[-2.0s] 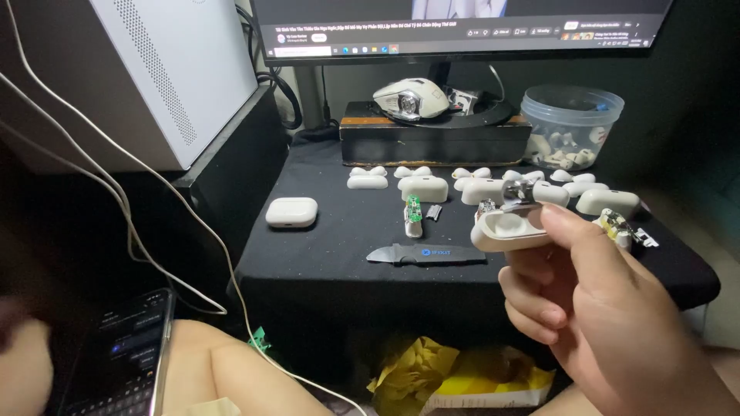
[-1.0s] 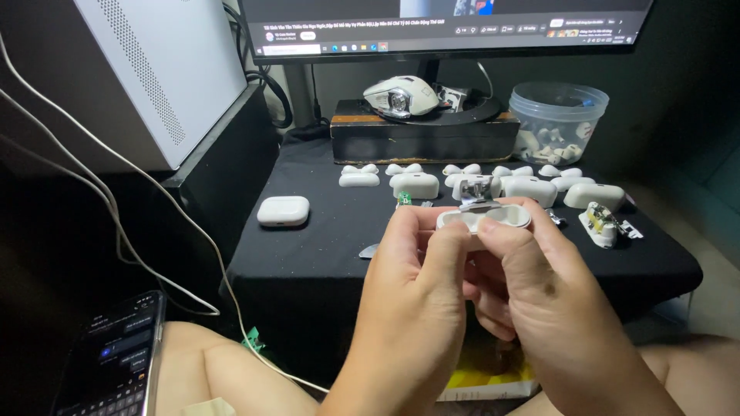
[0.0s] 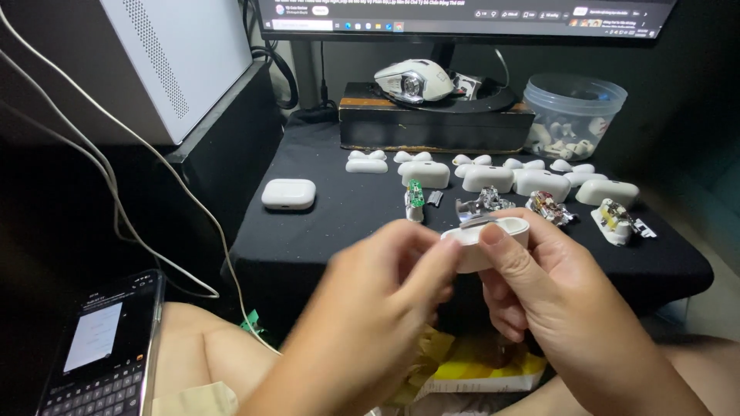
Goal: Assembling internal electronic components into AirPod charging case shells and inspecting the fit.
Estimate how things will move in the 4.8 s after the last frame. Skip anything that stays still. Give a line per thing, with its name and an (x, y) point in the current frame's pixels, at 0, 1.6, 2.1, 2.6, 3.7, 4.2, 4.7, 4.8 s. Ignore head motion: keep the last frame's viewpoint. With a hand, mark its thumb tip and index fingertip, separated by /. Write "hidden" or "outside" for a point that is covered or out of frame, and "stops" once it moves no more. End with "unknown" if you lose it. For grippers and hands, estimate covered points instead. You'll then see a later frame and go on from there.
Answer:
white charging case with metal hinge: (483, 244) (502, 230) (509, 232) (507, 233) (502, 237) stops
left hand: (454, 245)/(454, 274) (35, 346)/(50, 323) (383, 357)/(421, 336) (98, 347)/(90, 306) unknown
right hand: (487, 227)/(475, 249) (508, 204)/(493, 234) (516, 206)/(496, 235) (513, 204)/(501, 238) (507, 205)/(498, 242) stops

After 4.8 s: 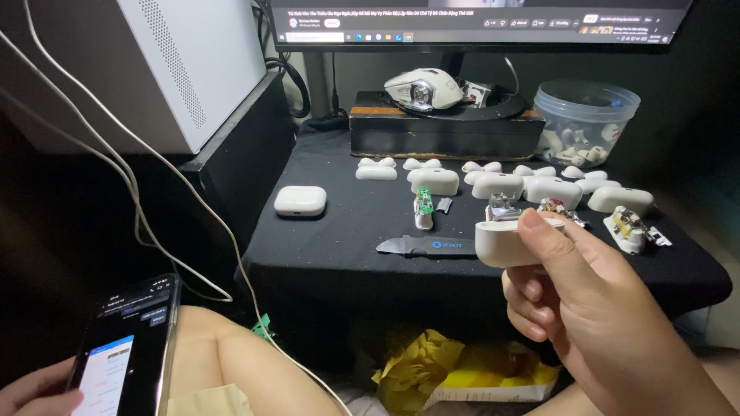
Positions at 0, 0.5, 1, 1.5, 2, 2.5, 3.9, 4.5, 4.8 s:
left hand: (80, 400)/(98, 353) (74, 402)/(85, 347) (142, 388)/(127, 344) (90, 406)/(102, 347) outside/(94, 346) (119, 383)/(119, 343) (101, 400)/(120, 345) unknown
right hand: (521, 213)/(508, 248) (511, 215)/(502, 252) (512, 217)/(502, 257) (512, 219)/(501, 261) (513, 217)/(500, 258) (517, 217)/(509, 260) stops

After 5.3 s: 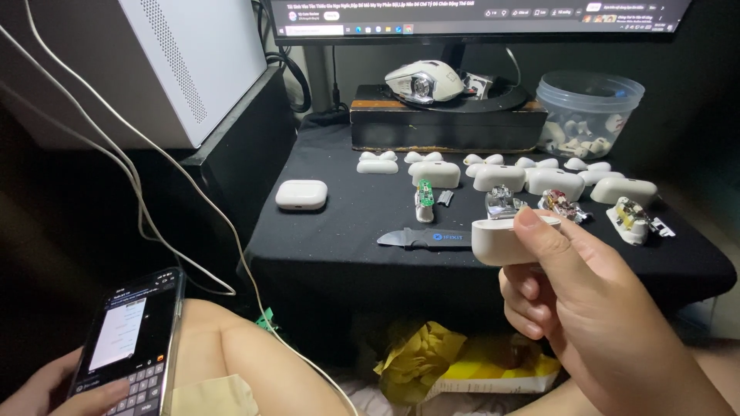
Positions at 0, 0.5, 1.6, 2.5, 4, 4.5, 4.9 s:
left hand: (127, 383)/(130, 340) (146, 364)/(144, 340) (91, 410)/(100, 338) (115, 382)/(108, 340) (116, 384)/(138, 335) (129, 375)/(141, 339) (111, 407)/(120, 334)

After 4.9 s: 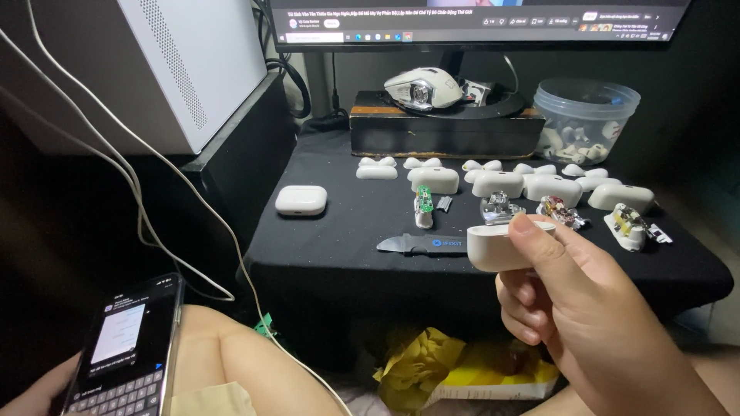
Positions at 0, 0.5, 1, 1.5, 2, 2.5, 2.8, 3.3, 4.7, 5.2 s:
white charging case with metal hinge: (508, 247) (507, 246) (508, 247) (506, 247) (518, 260) (537, 249) (552, 247) (566, 259) (532, 255) (531, 262)
white charging case lid: (377, 172) (377, 172) (377, 172) (377, 172) (377, 172) (377, 172) (377, 172) (377, 172) (377, 172) (361, 202)
pair of white earbuds: (377, 162) (377, 162) (377, 162) (377, 162) (377, 162) (377, 162) (377, 162) hidden (532, 235) (529, 239)
left hand: (107, 413)/(117, 339) (143, 370)/(146, 342) (155, 351)/(138, 351) (109, 288)/(102, 269) (481, 220)/(496, 226) (407, 170)/(415, 159) (384, 160)/(377, 155) (399, 165)/(378, 151) (535, 246)/(525, 227) (362, 202)/(365, 199)
right hand: (513, 218)/(503, 257) (513, 215)/(502, 255) (513, 217)/(500, 256) (522, 213)/(493, 261) (526, 238)/(505, 258) (557, 219)/(522, 239) (586, 212)/(514, 232) (580, 203)/(547, 238) (561, 212)/(504, 219) (542, 230)/(517, 223)

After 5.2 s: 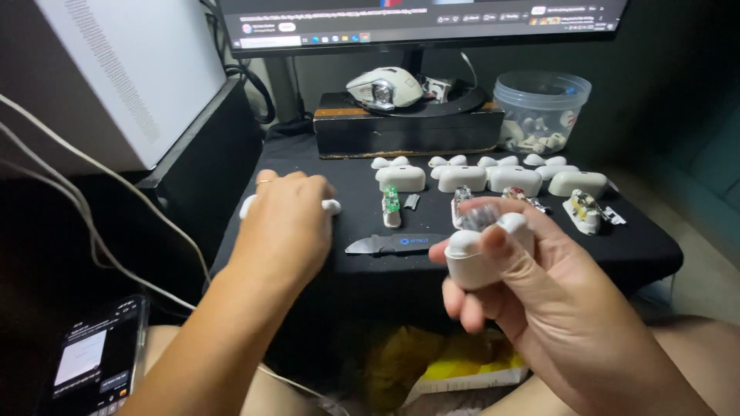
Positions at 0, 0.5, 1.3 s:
white charging case with metal hinge: (488, 257) (463, 275) (474, 264)
white charging case lid: (326, 207) (363, 188) (470, 240)
pair of white earbuds: (486, 233) (462, 251) hidden
left hand: (326, 206)/(331, 203) (369, 194)/(367, 189) (454, 242)/(461, 245)
right hand: (494, 224)/(474, 218) (450, 249)/(449, 239) (442, 273)/(447, 217)

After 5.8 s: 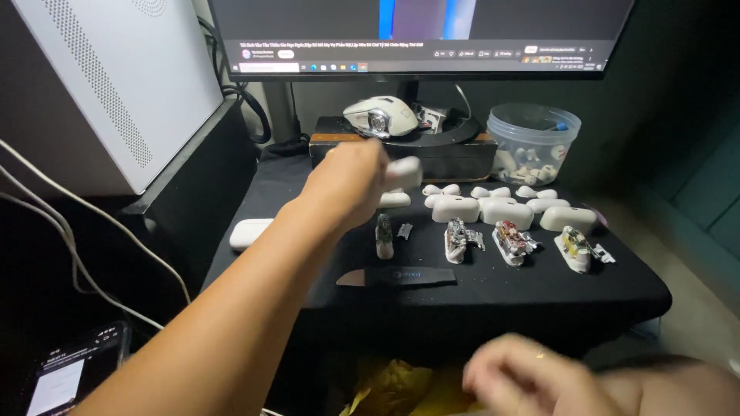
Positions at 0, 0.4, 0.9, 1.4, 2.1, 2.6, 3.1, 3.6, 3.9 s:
empty white charging case shell: (399, 174) (464, 244) (470, 248) (473, 257) (489, 264) (481, 259) stops
case insert with green circuit board: (384, 236) hidden hidden hidden (382, 223) (395, 190) (396, 212) (378, 249) (368, 258)
left hand: (375, 179)/(382, 186) (462, 274)/(449, 247) (406, 234)/(407, 220) (475, 264)/(473, 272) (391, 232)/(383, 218) (387, 193)/(382, 175) (383, 218)/(382, 186) (366, 216)/(403, 220) (356, 224)/(386, 214)

